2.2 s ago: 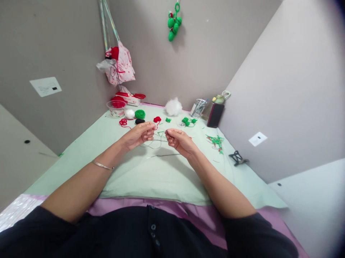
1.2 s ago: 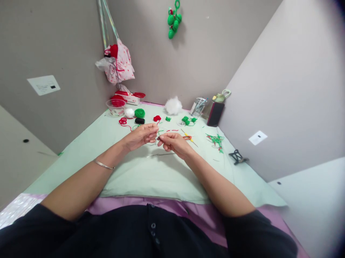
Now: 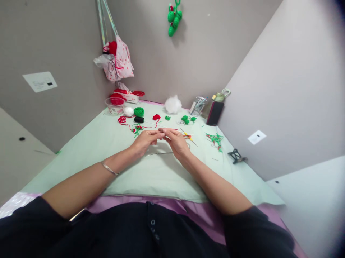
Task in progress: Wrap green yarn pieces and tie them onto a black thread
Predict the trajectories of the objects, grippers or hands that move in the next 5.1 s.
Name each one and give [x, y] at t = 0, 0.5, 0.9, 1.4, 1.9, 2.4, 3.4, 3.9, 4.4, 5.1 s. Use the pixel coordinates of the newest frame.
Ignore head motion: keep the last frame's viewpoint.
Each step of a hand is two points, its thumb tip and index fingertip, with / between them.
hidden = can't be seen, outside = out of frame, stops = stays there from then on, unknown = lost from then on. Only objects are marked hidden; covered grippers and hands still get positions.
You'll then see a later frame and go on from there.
black thread: [160, 152] [160, 152] [161, 151] [165, 141] [165, 127] [162, 125] [153, 114] [151, 113] [168, 124] [181, 129]
left hand: [165, 134]/[163, 138] [166, 136]/[165, 138] [167, 135]/[165, 138] [165, 137]/[161, 139] [145, 116]/[143, 118] [112, 101]/[108, 104] [100, 96]/[100, 97] [93, 95]/[92, 95] [124, 114]/[123, 122] [141, 127]/[142, 126]
right hand: [163, 130]/[162, 132] [164, 129]/[162, 131] [164, 129]/[162, 131] [174, 122]/[169, 123] [172, 128]/[170, 136] [181, 122]/[181, 129] [191, 118]/[186, 128] [189, 127]/[188, 129] unknown

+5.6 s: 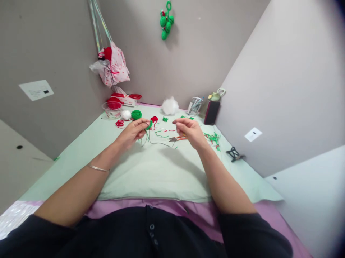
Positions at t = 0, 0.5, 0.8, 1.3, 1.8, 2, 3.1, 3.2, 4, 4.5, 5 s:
small green and red yarn piece: [149, 125] [154, 131] [156, 133] [157, 132] [156, 133] [156, 133] [156, 136] [157, 136] [157, 134] stops
left hand: [150, 124]/[150, 124] [155, 130]/[154, 130] [156, 133]/[155, 133] [156, 133]/[157, 132] [155, 133]/[156, 132] [155, 133]/[156, 132] [157, 136]/[157, 136] [157, 136]/[157, 135] [157, 134]/[157, 132] stops
right hand: [178, 124]/[175, 124] [165, 134]/[161, 136] [164, 136]/[161, 139] [163, 135]/[159, 136] [164, 137]/[157, 135] [164, 137]/[157, 135] [164, 138]/[159, 138] [163, 137]/[160, 137] [162, 135]/[161, 135] stops

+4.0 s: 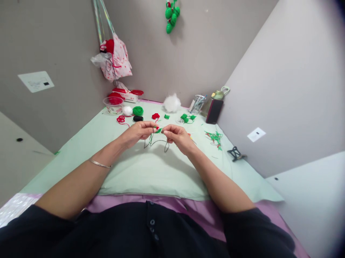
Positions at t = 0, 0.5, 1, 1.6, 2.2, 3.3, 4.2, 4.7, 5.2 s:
black thread: [158, 140] [159, 140] [158, 141] [159, 141] [159, 142] [183, 131] [175, 125] [181, 126] [186, 126]
small green and red yarn piece: [158, 130] [158, 128] [158, 128] [160, 131] [159, 130] [158, 140] [156, 135] stops
left hand: [159, 131]/[159, 129] [158, 127]/[159, 128] [158, 128]/[158, 128] [160, 130]/[159, 130] [159, 128]/[158, 128] [159, 139]/[158, 136] [158, 135]/[154, 132] stops
right hand: [164, 132]/[163, 132] [165, 132]/[162, 130] [164, 132]/[161, 130] [163, 132]/[163, 133] [161, 136]/[160, 130] [215, 112]/[220, 118] [192, 114]/[192, 117] [213, 113]/[214, 114] [227, 115]/[225, 117]

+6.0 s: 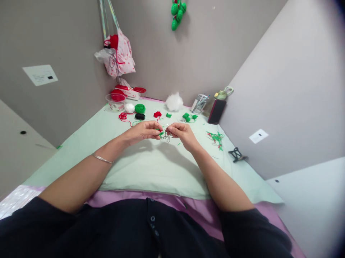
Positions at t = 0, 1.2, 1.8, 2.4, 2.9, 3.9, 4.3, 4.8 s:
black thread: [168, 137] [173, 126] [173, 126] [161, 141] [162, 142] [164, 143] [166, 141] [181, 121]
small green and red yarn piece: [161, 133] [159, 131] [158, 129] [158, 127] [159, 128] [161, 129] [164, 131] [160, 123]
left hand: [161, 133]/[162, 130] [161, 133]/[159, 130] [159, 129]/[158, 125] [159, 128]/[156, 126] [160, 130]/[157, 127] [162, 131]/[161, 129] [164, 133]/[163, 130] [161, 125]/[159, 125]
right hand: [168, 127]/[167, 131] [181, 119]/[180, 123] [182, 120]/[181, 112] [165, 132]/[162, 133] [165, 134]/[163, 135] [169, 127]/[168, 125] [166, 129]/[165, 130] [214, 111]/[215, 119]

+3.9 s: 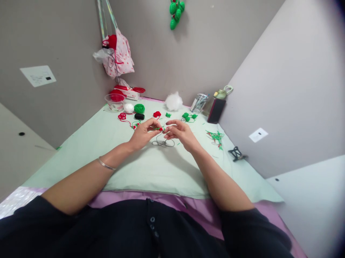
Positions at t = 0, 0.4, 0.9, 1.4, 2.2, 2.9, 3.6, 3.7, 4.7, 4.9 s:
black thread: [163, 143] [165, 141] [180, 121] [163, 140] [166, 133] [173, 136] [173, 137] [173, 137] [168, 138] [168, 137]
left hand: [161, 131]/[161, 129] [164, 133]/[162, 130] [160, 125]/[158, 125] [163, 128]/[159, 129] [162, 128]/[159, 130] [160, 127]/[159, 126] [159, 125]/[158, 124] stops
right hand: [168, 127]/[168, 125] [166, 129]/[165, 130] [213, 111]/[214, 118] [167, 130]/[164, 129] [170, 131]/[166, 128] [173, 126]/[175, 129] [179, 128]/[178, 130] [176, 127]/[176, 129] [173, 126]/[169, 120] [171, 127]/[168, 128]

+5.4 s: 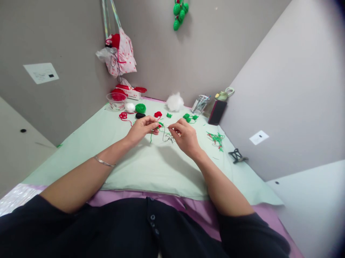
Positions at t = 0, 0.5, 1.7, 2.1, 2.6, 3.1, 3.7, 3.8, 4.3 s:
left hand: [161, 124]/[158, 125] [161, 124]/[158, 125] [161, 124]/[158, 125] [162, 124]/[159, 125] [162, 126]/[162, 127] stops

